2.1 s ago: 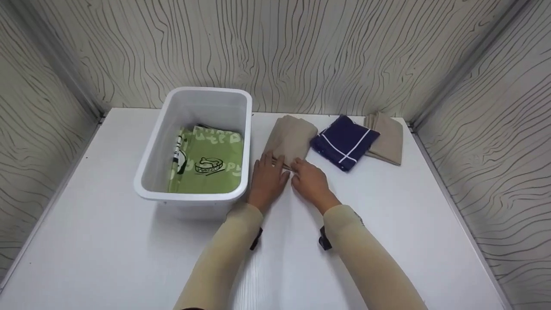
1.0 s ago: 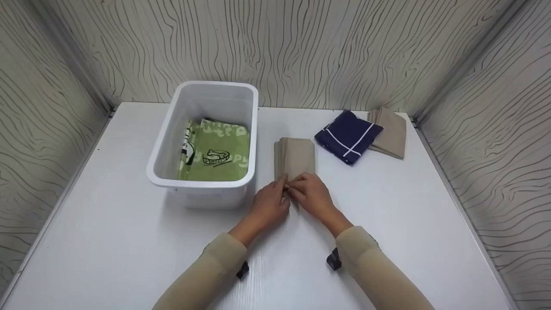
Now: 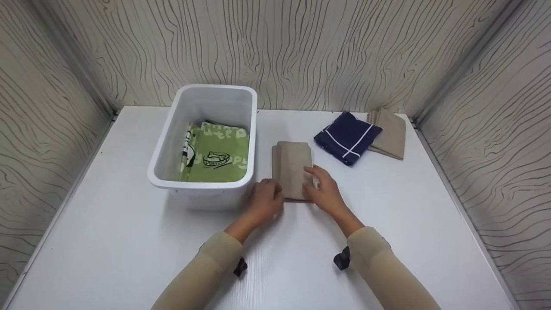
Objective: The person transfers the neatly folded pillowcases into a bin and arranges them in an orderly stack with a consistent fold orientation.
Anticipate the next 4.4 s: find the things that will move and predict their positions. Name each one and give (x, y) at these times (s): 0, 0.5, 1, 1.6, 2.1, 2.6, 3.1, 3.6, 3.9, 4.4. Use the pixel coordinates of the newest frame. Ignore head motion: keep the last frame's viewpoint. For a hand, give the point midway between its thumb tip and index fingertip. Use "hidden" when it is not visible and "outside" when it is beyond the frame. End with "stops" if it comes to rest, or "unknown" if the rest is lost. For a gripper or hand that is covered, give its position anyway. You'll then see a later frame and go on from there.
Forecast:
folded beige pillowcase: (293, 171) (293, 171) (297, 174) (300, 178) (304, 180) (304, 180) (305, 179) (309, 174) (311, 169) (315, 159)
left hand: (287, 200) (278, 177) (283, 175) (287, 175) (292, 173) (298, 179) (301, 184) (305, 179) (307, 174) (310, 164)
right hand: (310, 184) (327, 181) (325, 176) (327, 176) (326, 178) (322, 184) (323, 184) (328, 178) (331, 174) (335, 163)

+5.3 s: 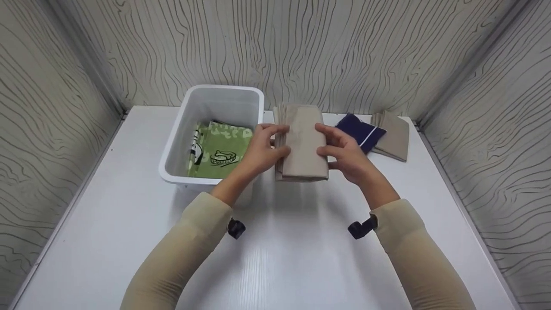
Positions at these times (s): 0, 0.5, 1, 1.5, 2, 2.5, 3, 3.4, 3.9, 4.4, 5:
folded beige pillowcase: (301, 142) (282, 134) (259, 134) (248, 132) (240, 131) (233, 129) (229, 127) (228, 128) (225, 128) (230, 154) (230, 154)
left hand: (295, 147) (274, 140) (253, 139) (243, 138) (235, 135) (230, 133) (225, 132) (223, 131) (220, 130) (218, 129) (263, 135)
right hand: (322, 146) (304, 139) (284, 139) (274, 139) (265, 137) (258, 134) (253, 131) (252, 131) (251, 130) (268, 127) (299, 133)

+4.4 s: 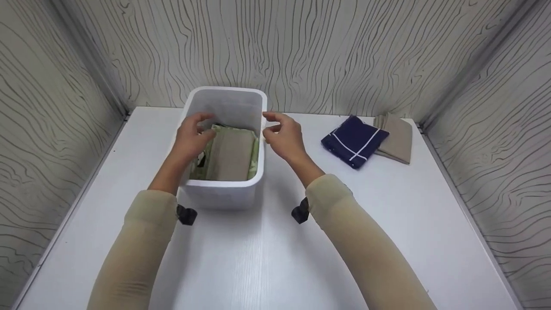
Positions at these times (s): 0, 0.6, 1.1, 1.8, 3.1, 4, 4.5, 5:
folded navy pillowcase with white stripes: (355, 141) (355, 141) (355, 141) (355, 141) (353, 145) (335, 154) (330, 160) (324, 169)
left hand: (221, 131) (266, 137) (315, 154) (340, 175) (349, 173) (341, 192) (337, 199) (331, 209)
right hand: (272, 129) (302, 136) (332, 145) (362, 171) (357, 180) (350, 187) (347, 196) (341, 206)

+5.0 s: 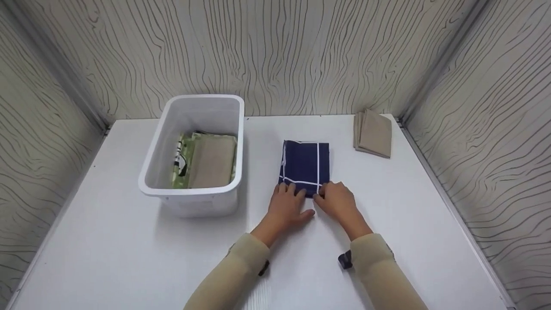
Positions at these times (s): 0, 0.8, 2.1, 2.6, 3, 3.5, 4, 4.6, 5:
folded navy pillowcase with white stripes: (305, 169) (298, 178) (299, 178) (300, 180) (300, 181) (302, 186) (303, 189) stops
left hand: (315, 207) (306, 219) (281, 184) (281, 183) (282, 184) (284, 183) (287, 179) (293, 192) (292, 191)
right hand: (325, 204) (320, 214) (344, 189) (344, 187) (342, 188) (338, 187) (332, 186) (330, 194) (331, 193)

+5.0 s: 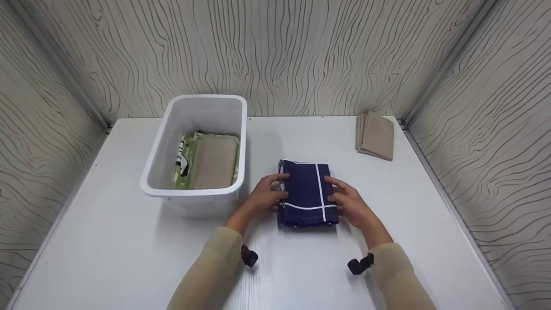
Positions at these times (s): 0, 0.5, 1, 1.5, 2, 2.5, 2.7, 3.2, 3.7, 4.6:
folded navy pillowcase with white stripes: (307, 192) (309, 187) (310, 178) (312, 167) (304, 158) (282, 151) (274, 150) (259, 151) (248, 149) (228, 147)
left hand: (294, 193) (295, 187) (295, 178) (296, 168) (285, 158) (264, 152) (256, 151) (240, 151) (230, 150) (209, 147)
right hand: (334, 195) (336, 190) (338, 182) (342, 171) (335, 161) (316, 155) (308, 153) (293, 151) (283, 151) (263, 149)

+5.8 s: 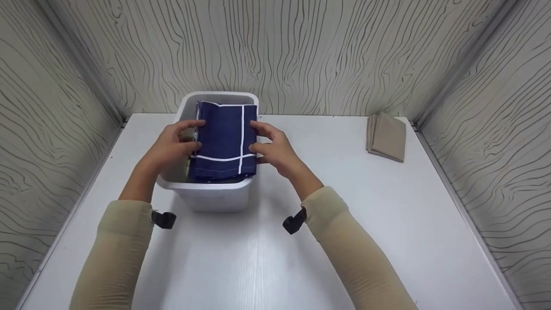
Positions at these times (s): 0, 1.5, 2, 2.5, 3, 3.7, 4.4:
folded navy pillowcase with white stripes: (223, 141) (214, 137) (215, 135) (216, 136) (216, 135) (224, 157) (224, 157)
left hand: (209, 141) (200, 137) (202, 136) (204, 135) (203, 135) (201, 131) (249, 136)
right hand: (257, 144) (246, 140) (247, 138) (249, 138) (249, 138) (260, 129) (301, 137)

